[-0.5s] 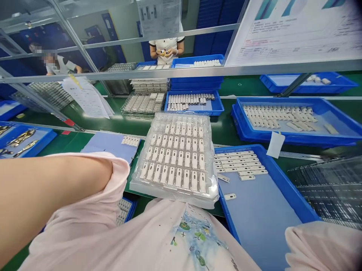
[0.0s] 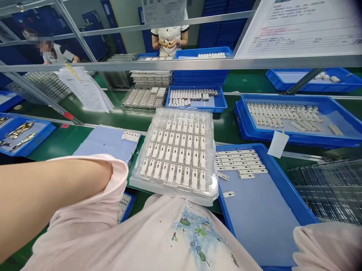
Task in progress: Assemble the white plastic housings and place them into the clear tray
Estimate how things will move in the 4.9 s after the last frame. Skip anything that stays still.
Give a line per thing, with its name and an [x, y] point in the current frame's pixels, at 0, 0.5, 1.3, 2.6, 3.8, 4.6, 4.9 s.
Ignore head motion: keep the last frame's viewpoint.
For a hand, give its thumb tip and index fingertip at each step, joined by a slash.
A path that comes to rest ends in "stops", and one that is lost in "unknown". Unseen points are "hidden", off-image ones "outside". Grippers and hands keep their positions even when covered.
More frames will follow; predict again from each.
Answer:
white plastic housing: hidden [186, 151] [198, 152] [193, 132] [190, 136] stops
white plastic housing: hidden [234, 148] [209, 152] [203, 132] [197, 137] stops

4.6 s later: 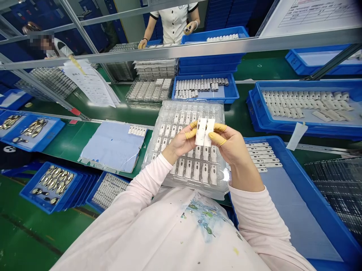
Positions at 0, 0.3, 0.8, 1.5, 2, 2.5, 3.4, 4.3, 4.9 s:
white plastic housing: [201, 132] [201, 132] [199, 135] [200, 140] [200, 141] [199, 141] [200, 141] [207, 158] [207, 157]
white plastic housing: [209, 132] [209, 133] [207, 136] [207, 141] [206, 142] [206, 142] [206, 142] [220, 158] [219, 158]
left hand: [199, 129]/[201, 121] [198, 129]/[201, 122] [198, 133]/[199, 127] [200, 139]/[199, 135] [200, 140]/[198, 136] [200, 140]/[197, 137] [200, 139]/[198, 136] [205, 152]/[205, 150] [204, 152]/[204, 150]
right hand: [208, 132]/[205, 127] [211, 128]/[206, 127] [209, 131]/[206, 130] [210, 130]/[204, 133] [211, 131]/[204, 134] [211, 131]/[203, 134] [210, 130]/[204, 135] [225, 145]/[216, 148] [227, 147]/[218, 149]

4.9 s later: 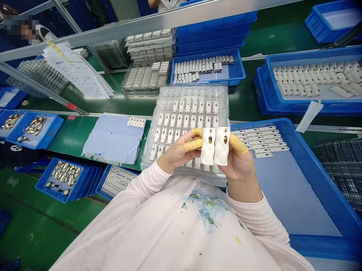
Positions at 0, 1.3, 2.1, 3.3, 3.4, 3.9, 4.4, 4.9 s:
white plastic housing: [208, 146] [198, 131] [197, 132] [198, 133] [199, 133] [223, 154] [273, 182] [265, 161]
white plastic housing: [222, 146] [204, 133] [204, 133] [205, 134] [206, 135] [237, 159] [294, 190] [275, 174]
left hand: [204, 141]/[205, 138] [198, 130]/[196, 127] [197, 129]/[195, 128] [198, 130]/[196, 129] [199, 130]/[197, 129] [223, 148]/[216, 147] [284, 173]/[256, 167] [279, 156]/[259, 154]
right hand: [230, 134]/[221, 137] [206, 129]/[207, 125] [206, 129]/[205, 124] [207, 129]/[207, 125] [208, 130]/[207, 126] [244, 150]/[233, 147] [316, 184]/[285, 173] [281, 170]/[270, 165]

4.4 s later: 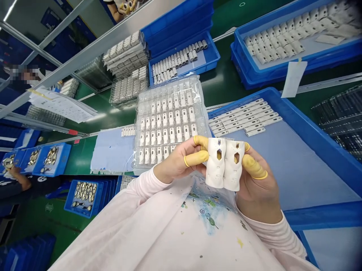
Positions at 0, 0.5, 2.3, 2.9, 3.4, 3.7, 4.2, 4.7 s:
white plastic housing: [215, 163] [232, 142] hidden [256, 70] hidden hidden hidden hidden
white plastic housing: [234, 166] [251, 151] hidden hidden hidden hidden hidden hidden
white plastic housing: hidden hidden hidden [239, 158] [236, 158] [232, 158] [234, 140] [184, 147]
white plastic housing: [229, 141] [229, 141] [229, 141] [229, 141] [229, 141] [229, 141] [225, 136] [188, 151]
left hand: [212, 153]/[209, 151] [239, 134]/[229, 135] unknown
right hand: [243, 156]/[231, 151] [252, 146]/[248, 143] [252, 83]/[247, 87] [251, 97]/[249, 97] [235, 156]/[237, 155] [229, 150]/[233, 148] [232, 139]/[234, 135] [213, 139]/[199, 136]

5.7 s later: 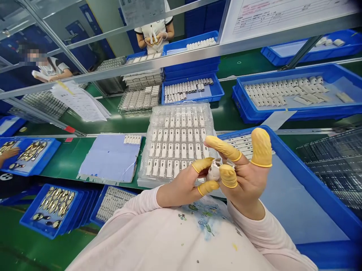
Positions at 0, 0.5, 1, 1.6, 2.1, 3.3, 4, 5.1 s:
white plastic housing: [218, 169] [223, 175] [218, 167] [212, 169] [214, 170] [203, 161] [203, 159] hidden
white plastic housing: [213, 172] [217, 182] [217, 176] [215, 181] [216, 181] [195, 161] stops
left hand: [219, 186]/[218, 166] [219, 195]/[220, 176] [215, 189]/[218, 170] [207, 184]/[214, 166] [212, 182]/[223, 173] [195, 159]/[199, 158] [194, 154]/[197, 155] [192, 151]/[196, 155]

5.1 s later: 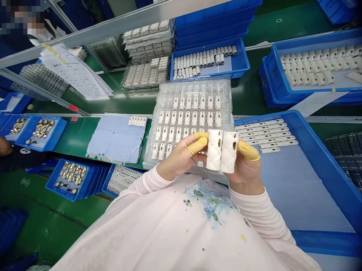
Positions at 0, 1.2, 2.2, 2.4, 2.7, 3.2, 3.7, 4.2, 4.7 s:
white plastic housing: hidden hidden [205, 136] [205, 138] [194, 119] [171, 98] [171, 100] stops
white plastic housing: [214, 150] [213, 142] [193, 137] [176, 131] [164, 103] [165, 97] [165, 101] stops
left hand: [210, 139]/[212, 143] [199, 138]/[206, 130] [187, 135]/[191, 130] [177, 123]/[177, 121] [164, 100]/[164, 94] [165, 100]/[167, 96] [163, 102]/[164, 96] [160, 116]/[162, 111] [155, 135]/[153, 128]

